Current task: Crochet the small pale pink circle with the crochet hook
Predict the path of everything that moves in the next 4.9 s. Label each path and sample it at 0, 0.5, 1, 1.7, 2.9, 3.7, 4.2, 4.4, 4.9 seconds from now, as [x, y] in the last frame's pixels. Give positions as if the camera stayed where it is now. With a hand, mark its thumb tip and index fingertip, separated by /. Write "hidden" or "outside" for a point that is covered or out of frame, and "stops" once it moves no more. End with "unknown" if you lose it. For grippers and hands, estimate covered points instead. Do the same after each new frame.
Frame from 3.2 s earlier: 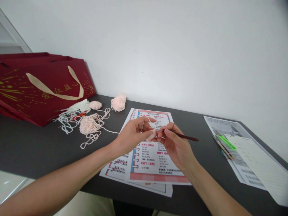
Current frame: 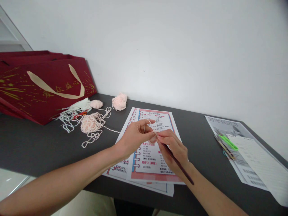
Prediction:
crochet hook with dark red handle: [173, 157] [163, 158] [184, 149] [187, 145] [178, 133] [183, 142] [183, 147] [182, 137] [185, 137]
small pale pink crocheted circle: [153, 137] [153, 138] [152, 132] [151, 130] [155, 136] [156, 137] [156, 138] [155, 136] [151, 135]
left hand: [159, 133]/[157, 121] [159, 133]/[158, 122] [155, 128]/[155, 117] [153, 127]/[152, 131] [158, 133]/[160, 120] [160, 135]/[160, 120] [158, 133]/[162, 124] [158, 132]/[160, 122] [156, 130]/[158, 120]
right hand: [160, 143]/[156, 144] [157, 141]/[153, 144] [164, 135]/[166, 140] [166, 133]/[167, 138] [166, 127]/[170, 132] [163, 132]/[164, 136] [165, 136]/[166, 136] [167, 130]/[168, 132] [167, 131]/[170, 132]

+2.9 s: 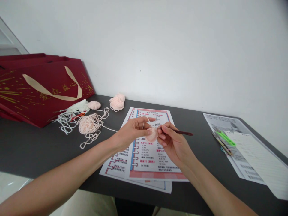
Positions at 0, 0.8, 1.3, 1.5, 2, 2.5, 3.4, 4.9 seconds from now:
crochet hook with dark red handle: [174, 131] [178, 139] [178, 145] [177, 134] [180, 134] [184, 135] [178, 131] [172, 134]
small pale pink crocheted circle: [152, 134] [153, 135] [153, 136] [151, 135] [148, 133] [143, 134] [145, 134] [154, 141]
left hand: [154, 131]/[157, 119] [156, 133]/[156, 119] [154, 132]/[158, 122] [154, 130]/[157, 120] [152, 128]/[154, 119] [150, 131]/[156, 123] [151, 132]/[157, 125] [155, 135]/[158, 120]
right hand: [162, 126]/[166, 130] [159, 130]/[160, 134] [161, 134]/[162, 134] [162, 128]/[164, 130] [163, 129]/[166, 130] [164, 133]/[167, 132] [165, 130]/[169, 131] [157, 134]/[160, 130]

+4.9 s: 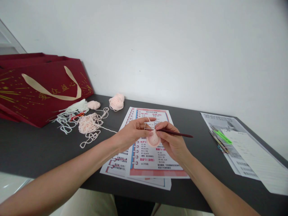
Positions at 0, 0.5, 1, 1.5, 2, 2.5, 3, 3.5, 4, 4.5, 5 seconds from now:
crochet hook with dark red handle: [171, 133] [176, 133] [184, 141] [175, 156] [159, 160] [154, 154] [159, 146] [162, 145] [156, 150] [174, 141] [164, 150]
small pale pink crocheted circle: [153, 139] [151, 135] [151, 134] [150, 133] [150, 131] [150, 129] [149, 130] [150, 130] [149, 131] [148, 128] [147, 126]
left hand: [155, 134]/[157, 119] [153, 130]/[153, 115] [152, 129]/[151, 114] [151, 128]/[149, 113] [149, 127]/[151, 116] [148, 125]/[151, 117] [147, 127]/[152, 119] [152, 125]/[149, 112] [153, 125]/[151, 115] [149, 123]/[149, 110] [147, 122]/[150, 111]
right hand: [157, 133]/[159, 129] [161, 130]/[164, 131] [162, 133]/[167, 136] [158, 137]/[158, 140] [152, 140]/[150, 147] [149, 137]/[149, 145] [150, 134]/[149, 138] [153, 135]/[150, 136] [152, 135]/[149, 138] [159, 129]/[161, 134] [155, 139]/[154, 144]

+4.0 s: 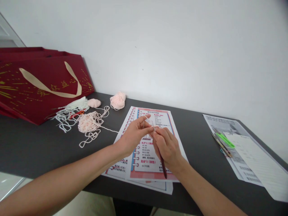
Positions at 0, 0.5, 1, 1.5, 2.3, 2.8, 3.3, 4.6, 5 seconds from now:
crochet hook with dark red handle: [159, 153] [179, 145] [168, 153] [167, 153] [168, 153] [182, 135] [185, 140] [180, 148] [167, 154]
small pale pink crocheted circle: [151, 133] [151, 129] [150, 128] [149, 129] [148, 130] [148, 132] [149, 132] [150, 132] [147, 129]
left hand: [156, 127]/[153, 115] [152, 125]/[152, 111] [150, 123]/[153, 112] [148, 124]/[152, 115] [146, 125]/[152, 120] [150, 125]/[153, 117] [151, 127]/[154, 116] [154, 126]/[148, 105] [149, 125]/[149, 105]
right hand: [155, 137]/[151, 140] [162, 132]/[165, 137] [158, 142]/[157, 147] [157, 142]/[153, 147] [158, 144]/[154, 146] [163, 130]/[167, 132] [165, 134]/[168, 135] [162, 136]/[163, 138] [158, 143]/[155, 148]

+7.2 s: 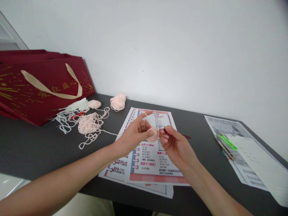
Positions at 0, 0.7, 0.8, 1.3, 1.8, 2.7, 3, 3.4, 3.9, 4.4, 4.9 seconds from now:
crochet hook with dark red handle: [173, 133] [175, 132] [176, 132] [186, 141] [171, 136] [166, 157] [174, 158] [184, 143] [183, 141] [184, 146] [177, 134]
small pale pink crocheted circle: [153, 135] [150, 135] [150, 135] [140, 137] [146, 139] [153, 141] [153, 140] [146, 135] [140, 136] [139, 136] [147, 139]
left hand: [158, 130]/[154, 113] [155, 131]/[156, 111] [155, 131]/[156, 112] [143, 134]/[160, 120] [150, 137]/[160, 122] [162, 138]/[153, 112] [156, 135]/[159, 122] [150, 131]/[156, 117] [144, 134]/[159, 126] [143, 134]/[159, 128] [151, 134]/[159, 121]
right hand: [164, 127]/[168, 130] [165, 128]/[170, 130] [165, 128]/[171, 130] [166, 138]/[172, 137] [165, 133]/[169, 135] [156, 144]/[152, 146] [159, 143]/[158, 143] [165, 135]/[168, 135] [164, 137]/[168, 138] [163, 142]/[166, 142] [167, 132]/[172, 135]

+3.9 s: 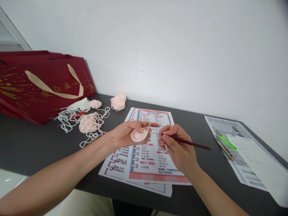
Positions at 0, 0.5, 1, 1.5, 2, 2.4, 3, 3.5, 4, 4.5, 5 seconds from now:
crochet hook with dark red handle: [181, 140] [182, 145] [176, 134] [177, 135] [173, 134] [174, 133] [172, 131] [173, 132] [174, 133] stops
small pale pink crocheted circle: [139, 135] [138, 136] [146, 138] [155, 139] [154, 137] [156, 135] stops
left hand: [143, 133]/[158, 126] [142, 134]/[158, 128] [151, 133]/[158, 121] [159, 136]/[157, 115] [158, 136]/[157, 117] [156, 139]/[158, 123] [154, 136]/[157, 117] [160, 139]/[158, 123] [157, 134]/[156, 122] stops
right hand: [162, 136]/[167, 137] [162, 141]/[165, 141] [166, 131]/[171, 134] [165, 128]/[166, 133] [162, 130]/[161, 130] [161, 132]/[164, 127] [162, 130]/[166, 125] [161, 128]/[164, 126] [161, 130]/[164, 126] stops

